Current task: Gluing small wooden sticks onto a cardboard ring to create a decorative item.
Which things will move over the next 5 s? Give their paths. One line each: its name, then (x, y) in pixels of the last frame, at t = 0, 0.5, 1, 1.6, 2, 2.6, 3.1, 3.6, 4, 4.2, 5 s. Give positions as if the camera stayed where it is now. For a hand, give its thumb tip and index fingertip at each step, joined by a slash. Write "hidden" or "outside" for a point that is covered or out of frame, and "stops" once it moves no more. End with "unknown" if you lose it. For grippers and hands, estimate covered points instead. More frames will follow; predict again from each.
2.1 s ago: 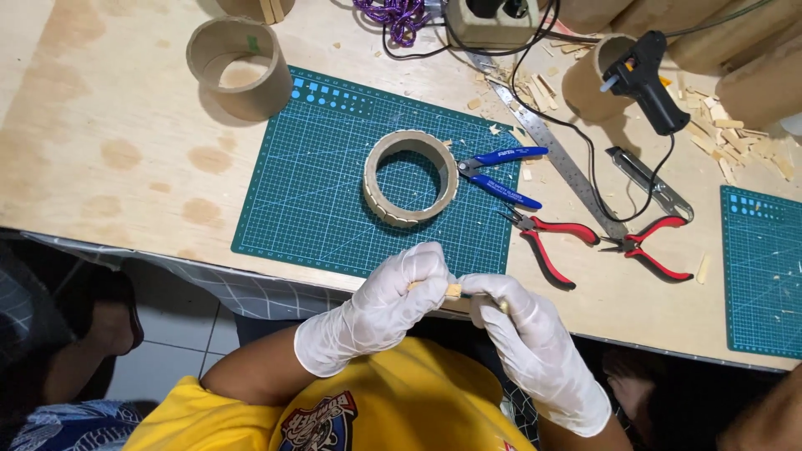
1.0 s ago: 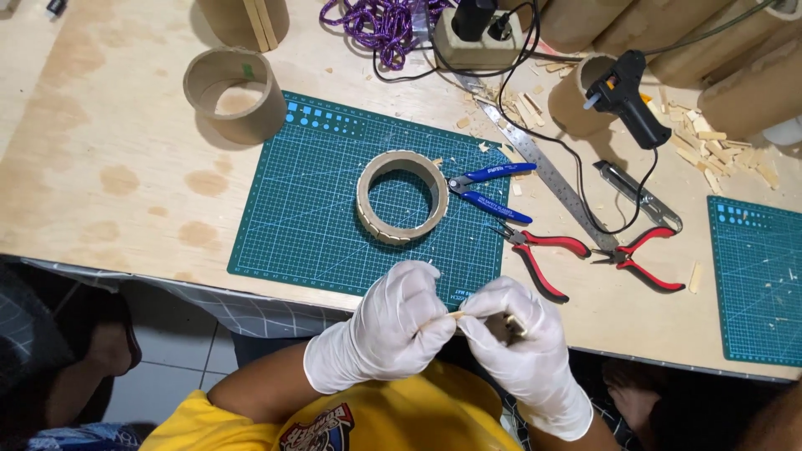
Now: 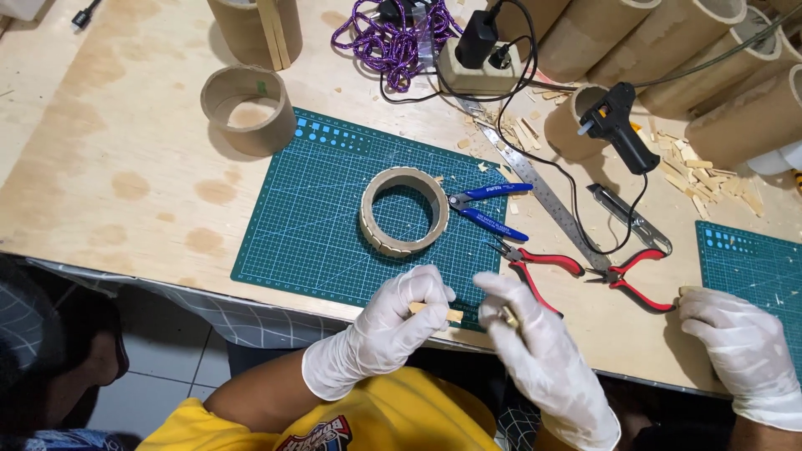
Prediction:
small flat wooden stick: (436, 312) (439, 305) (429, 316) (432, 318) (434, 308) (408, 308) (429, 314) (438, 316) (440, 315) (440, 316) (433, 302)
metal nail clipper: (509, 318) (485, 332) (463, 340) (464, 343) (464, 334) (481, 319) (462, 336) (466, 340) (466, 341) (465, 340) (468, 321)
left hand: (444, 307)/(440, 325) (446, 301)/(443, 316) (436, 308)/(433, 324) (439, 311)/(435, 326) (441, 301)/(435, 319) (409, 298)/(405, 323) (429, 306)/(429, 325) (437, 308)/(434, 334) (441, 307)/(436, 333) (443, 306)/(436, 332) (432, 293)/(430, 320)
right hand: (492, 321)/(475, 287) (482, 345)/(462, 307) (472, 353)/(443, 318) (473, 355)/(445, 317) (472, 346)/(452, 306) (489, 332)/(469, 290) (470, 350)/(444, 321) (472, 352)/(451, 340) (473, 353)/(448, 330) (474, 348)/(447, 330) (465, 324)/(447, 304)

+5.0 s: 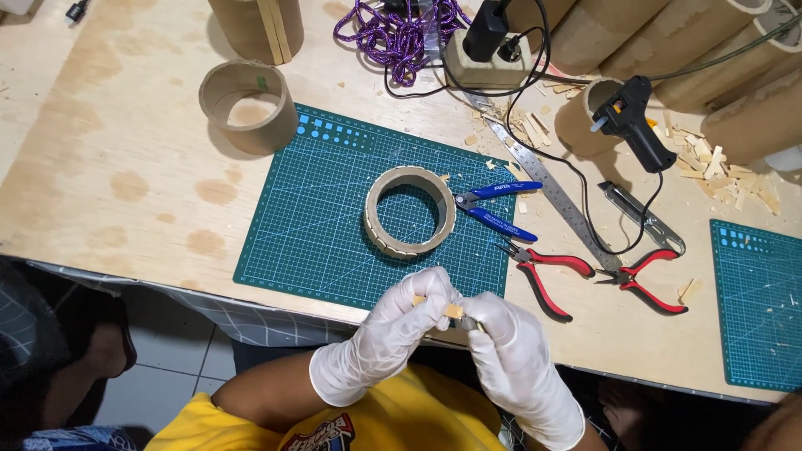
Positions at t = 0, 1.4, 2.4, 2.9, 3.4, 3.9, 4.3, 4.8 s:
small flat wooden stick: (440, 307) (434, 317) (438, 314) (449, 308) (449, 305) (455, 314) (455, 305) (447, 303)
metal nail clipper: (475, 326) (465, 342) (470, 337) (470, 338) (506, 337) (505, 335) (510, 327) (479, 332)
left hand: (438, 298)/(437, 326) (444, 313)/(442, 325) (448, 311)/(446, 318) (449, 296)/(448, 320) (451, 295)/(450, 315) (460, 307)/(458, 324) (459, 294)/(455, 319) (456, 294)/(447, 313)
right hand: (472, 330)/(454, 308) (477, 349)/(453, 330) (484, 347)/(454, 318) (482, 340)/(456, 320) (475, 332)/(473, 310) (469, 333)/(471, 331) (480, 331)/(475, 322) (482, 337)/(466, 301)

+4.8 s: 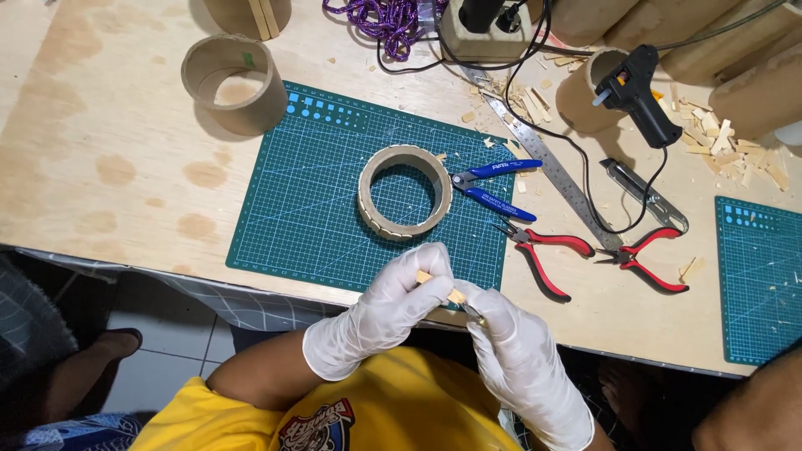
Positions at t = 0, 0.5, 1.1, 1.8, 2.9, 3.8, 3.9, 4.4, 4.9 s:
small flat wooden stick: (441, 287) (445, 284) (444, 275) (450, 275) (460, 283) (462, 284) (463, 285) (465, 290) (466, 295)
metal nail clipper: (475, 316) (480, 311) (476, 303) (483, 304) (495, 308) stops
left hand: (451, 278)/(442, 298) (453, 274)/(442, 294) (447, 260)/(445, 287) (457, 259)/(447, 285) (466, 266)/(455, 305) (470, 268)/(455, 302) (470, 269)/(455, 303) (469, 268)/(462, 305) (468, 275)/(480, 297)
right hand: (478, 321)/(462, 285) (480, 320)/(465, 284) (477, 314)/(467, 278) (478, 313)/(475, 278) (486, 311)/(479, 283) (483, 315)/(477, 286) (483, 312)/(474, 288) (486, 313)/(476, 298) (486, 316)/(466, 312)

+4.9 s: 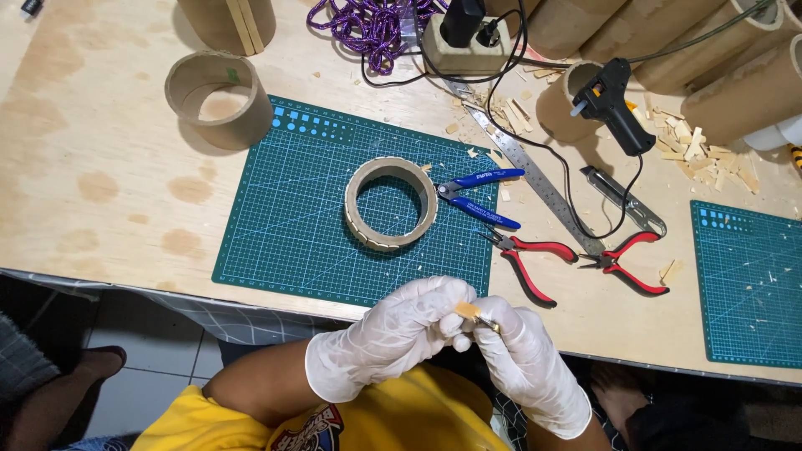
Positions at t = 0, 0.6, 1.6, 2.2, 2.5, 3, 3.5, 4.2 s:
small flat wooden stick: (456, 306) (438, 301) (443, 296) (445, 293) (446, 296) (434, 278) (436, 273) (445, 284)
metal nail clipper: (486, 323) (492, 325) (475, 316) (472, 315) (475, 317) (461, 298) (461, 295) (469, 301)
left hand: (457, 286)/(470, 307) (442, 282)/(431, 324) (453, 279)/(436, 308) (457, 278)/(438, 300) (459, 282)/(434, 306) (444, 261)/(431, 290) (448, 258)/(445, 277) (446, 259)/(447, 291)
right hand: (476, 326)/(456, 323) (501, 334)/(461, 308) (475, 326)/(457, 305) (473, 320)/(462, 312) (475, 324)/(463, 312) (458, 309)/(449, 291) (457, 304)/(447, 286) (475, 316)/(453, 298)

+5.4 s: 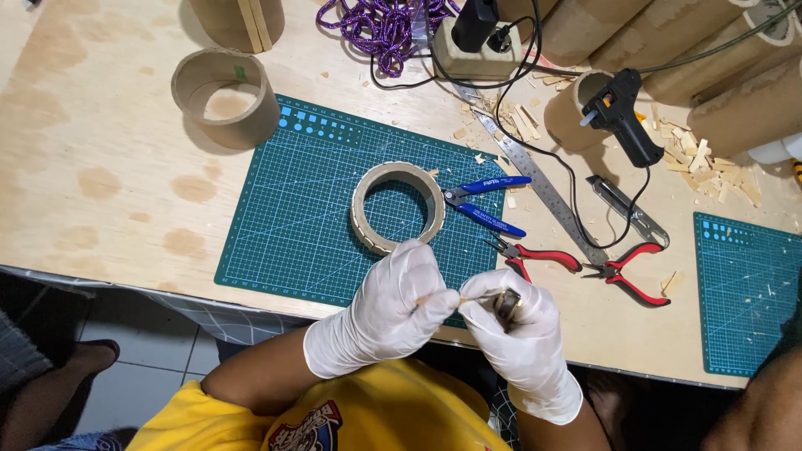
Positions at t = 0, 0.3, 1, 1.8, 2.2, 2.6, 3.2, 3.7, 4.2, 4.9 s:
metal nail clipper: (506, 308) (482, 299) (465, 303) (461, 314) (460, 311) (461, 311) (465, 306) (471, 310) (469, 310) (476, 320)
left hand: (448, 292)/(433, 302) (440, 284)/(429, 295) (440, 283)/(427, 295) (448, 273)/(426, 308) (448, 273)/(425, 303) (446, 273)/(426, 303) (445, 271)/(438, 298) (449, 269)/(434, 303) (453, 276)/(437, 306) (453, 283)/(435, 315)
right hand: (465, 303)/(467, 300) (466, 304)/(459, 267) (472, 312)/(453, 279) (473, 321)/(450, 293) (468, 310)/(452, 289) (470, 306)/(451, 288) (479, 303)/(457, 284) (469, 315)/(458, 295) (472, 315)/(460, 290) (476, 325)/(461, 303)

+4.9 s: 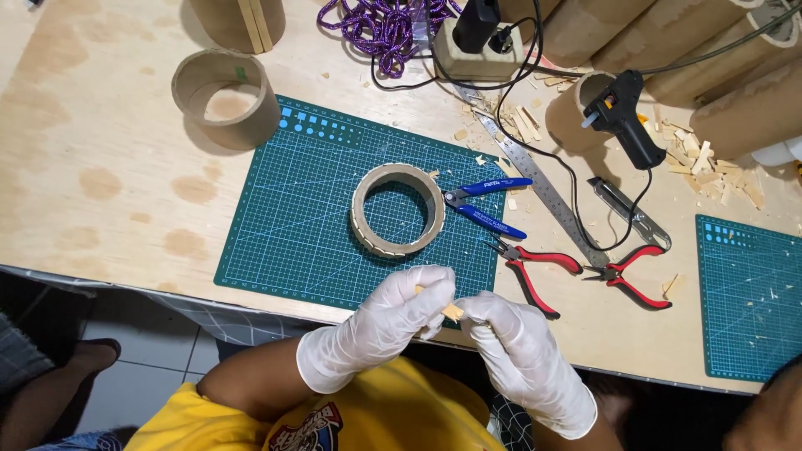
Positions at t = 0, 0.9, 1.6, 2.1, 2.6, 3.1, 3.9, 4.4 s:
small flat wooden stick: (440, 303) (443, 302) (427, 279) (426, 295) (424, 285) (426, 285) (432, 294) (421, 289)
metal nail clipper: (475, 322) (469, 320) (503, 314) (495, 313) (460, 304) (458, 303) (466, 313) (456, 304)
left hand: (452, 284)/(434, 316) (458, 285)/(440, 319) (443, 268)/(427, 300) (435, 280)/(416, 301) (435, 266)/(420, 302) (437, 268)/(421, 301) (445, 278)/(427, 314) (434, 272)/(419, 304)
right hand: (475, 326)/(460, 304) (466, 329)/(466, 311) (497, 322)/(477, 336) (462, 305)/(457, 291) (459, 306)/(446, 283) (456, 307)/(447, 283) (465, 325)/(439, 301) (461, 311)/(446, 292)

